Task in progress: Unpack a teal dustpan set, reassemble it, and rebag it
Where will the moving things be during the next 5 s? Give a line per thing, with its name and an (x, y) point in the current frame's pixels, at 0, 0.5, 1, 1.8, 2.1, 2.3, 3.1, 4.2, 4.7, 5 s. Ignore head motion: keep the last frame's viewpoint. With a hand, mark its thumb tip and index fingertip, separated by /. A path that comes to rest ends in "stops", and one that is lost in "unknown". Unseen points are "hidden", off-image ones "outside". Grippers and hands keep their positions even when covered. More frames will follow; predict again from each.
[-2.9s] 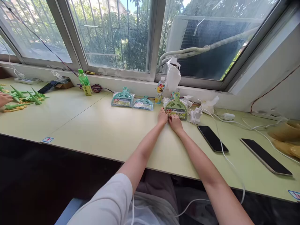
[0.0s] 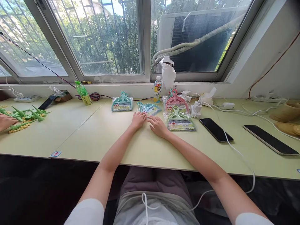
green bagged dustpan set: (180, 121) (181, 122) (160, 129) (151, 115) (150, 111) (150, 110) hidden hidden (149, 108) (149, 108)
teal dustpan: (149, 110) (144, 115) (137, 117) (124, 113) (124, 112) (127, 112) (150, 109) (151, 117) (151, 126) (155, 120)
teal hand brush: (149, 109) (144, 114) (137, 117) (124, 112) (124, 111) (127, 111) (150, 108) (150, 116) (150, 125) (153, 119)
clear plastic bag: (149, 110) (144, 115) (137, 118) (124, 114) (124, 113) (127, 112) (150, 110) (151, 112) (148, 124) (127, 116)
colorful paper label: (151, 112) (145, 118) (137, 120) (124, 117) (123, 116) (127, 116) (152, 116) (156, 121) (157, 127) (160, 122)
left hand: (146, 117)/(147, 116) (137, 113)/(135, 113) (131, 117)/(126, 116) (118, 115)/(117, 115) (117, 114)/(117, 114) unknown
right hand: (150, 124)/(145, 121) (182, 117)/(184, 115) (159, 122)/(159, 120) (146, 124)/(144, 120) (149, 118)/(144, 115) (150, 116)/(145, 112) (155, 123)/(151, 125) (159, 117)/(161, 118) (157, 122)/(159, 121) (161, 117)/(164, 117)

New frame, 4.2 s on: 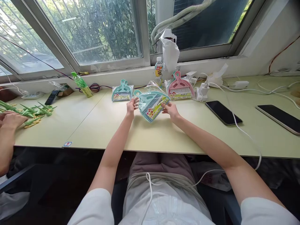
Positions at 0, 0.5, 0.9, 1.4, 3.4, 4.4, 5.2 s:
teal dustpan: (152, 104) (152, 113) (156, 107) (155, 102) (154, 115) (151, 117) (151, 117)
teal hand brush: (151, 104) (151, 113) (154, 106) (154, 101) (183, 95) (179, 114) (178, 117)
clear plastic bag: (151, 99) (149, 111) (128, 105) (103, 111) stops
colorful paper label: (157, 108) (157, 115) (158, 110) (160, 105) (186, 81) (199, 101) (197, 115)
left hand: (134, 97)/(138, 99) (143, 101)/(143, 103) (120, 99)/(122, 102) (121, 97)/(116, 96) (147, 106)/(148, 109) (132, 102)/(134, 106) (138, 106)/(135, 110)
right hand: (160, 104)/(162, 105) (158, 109)/(160, 108) (162, 103)/(165, 103) (164, 100)/(166, 100) (178, 89)/(175, 95) (185, 100)/(185, 103) (174, 111)/(178, 110)

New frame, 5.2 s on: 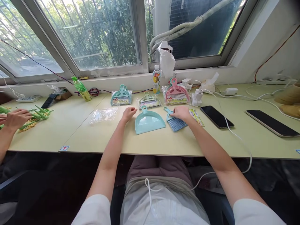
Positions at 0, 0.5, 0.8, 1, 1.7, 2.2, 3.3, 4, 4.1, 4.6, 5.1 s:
teal dustpan: (149, 121) (160, 124) (167, 122) (166, 122) (166, 124) (164, 123) (160, 121) (152, 113) (153, 110) stops
teal hand brush: (175, 121) (172, 119) (165, 123) (164, 123) (165, 124) (163, 124) (159, 120) (151, 112) (152, 108) stops
colorful paper label: (196, 117) (196, 117) (196, 117) (196, 117) (196, 117) (196, 117) (186, 116) (156, 118) (158, 116) (162, 114) (161, 114)
left hand: (137, 110)/(134, 114) (153, 118)/(145, 122) (154, 117)/(152, 113) (150, 117)/(152, 108) (148, 117)/(154, 115) (149, 113)/(152, 105) (144, 111)/(147, 105) (139, 102)/(141, 100) (144, 104)/(142, 100) (154, 116)/(142, 101) (154, 117)/(144, 101)
right hand: (171, 115)/(175, 114) (168, 112)/(170, 112) (162, 117)/(163, 116) (159, 117)/(161, 116) (157, 118)/(159, 117) (159, 114)/(161, 115) (189, 115)/(191, 111) (155, 117)/(159, 108) (156, 115)/(160, 107) (160, 110)/(167, 106) (161, 110)/(168, 105)

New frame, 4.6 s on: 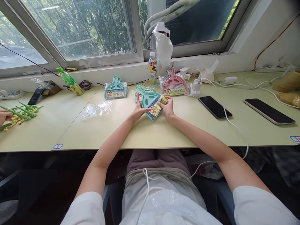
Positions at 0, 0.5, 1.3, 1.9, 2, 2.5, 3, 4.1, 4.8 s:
right hand: (157, 103)/(165, 98) (158, 102)/(165, 97) (161, 100)/(168, 94) (155, 104)/(157, 99) stops

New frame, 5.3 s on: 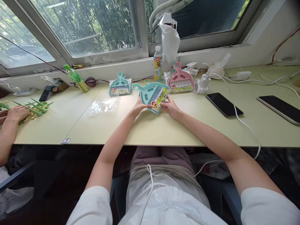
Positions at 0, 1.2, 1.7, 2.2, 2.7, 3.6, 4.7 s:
clear plastic bag: (103, 107) (103, 107) (103, 102) (118, 94) (120, 101) (128, 89) (139, 85)
left hand: (153, 106)/(147, 89) (130, 93)/(129, 93) (119, 101)/(122, 99) (123, 98)/(131, 98) (129, 94)/(126, 95) (130, 98)/(135, 93) (134, 92)/(122, 86)

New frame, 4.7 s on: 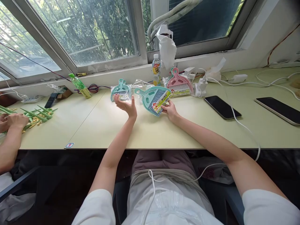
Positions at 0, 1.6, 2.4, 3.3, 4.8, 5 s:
teal dustpan: (155, 99) (157, 94) (158, 93) (160, 97) (157, 99) (157, 99)
teal hand brush: (154, 98) (156, 93) (157, 92) (159, 95) (156, 97) (156, 97)
clear plastic bag: (138, 91) (151, 86) (155, 85) (158, 92) (156, 96) (155, 96)
left hand: (134, 97)/(123, 92) (155, 105)/(155, 101) (157, 108)/(156, 103) (156, 111)/(155, 105) (152, 109)/(153, 104) (152, 109)/(153, 104)
right hand: (160, 106)/(163, 100) (160, 104)/(166, 95) (168, 94)/(169, 92) (165, 98)/(167, 92) (166, 102)/(166, 102) (166, 102)/(166, 102)

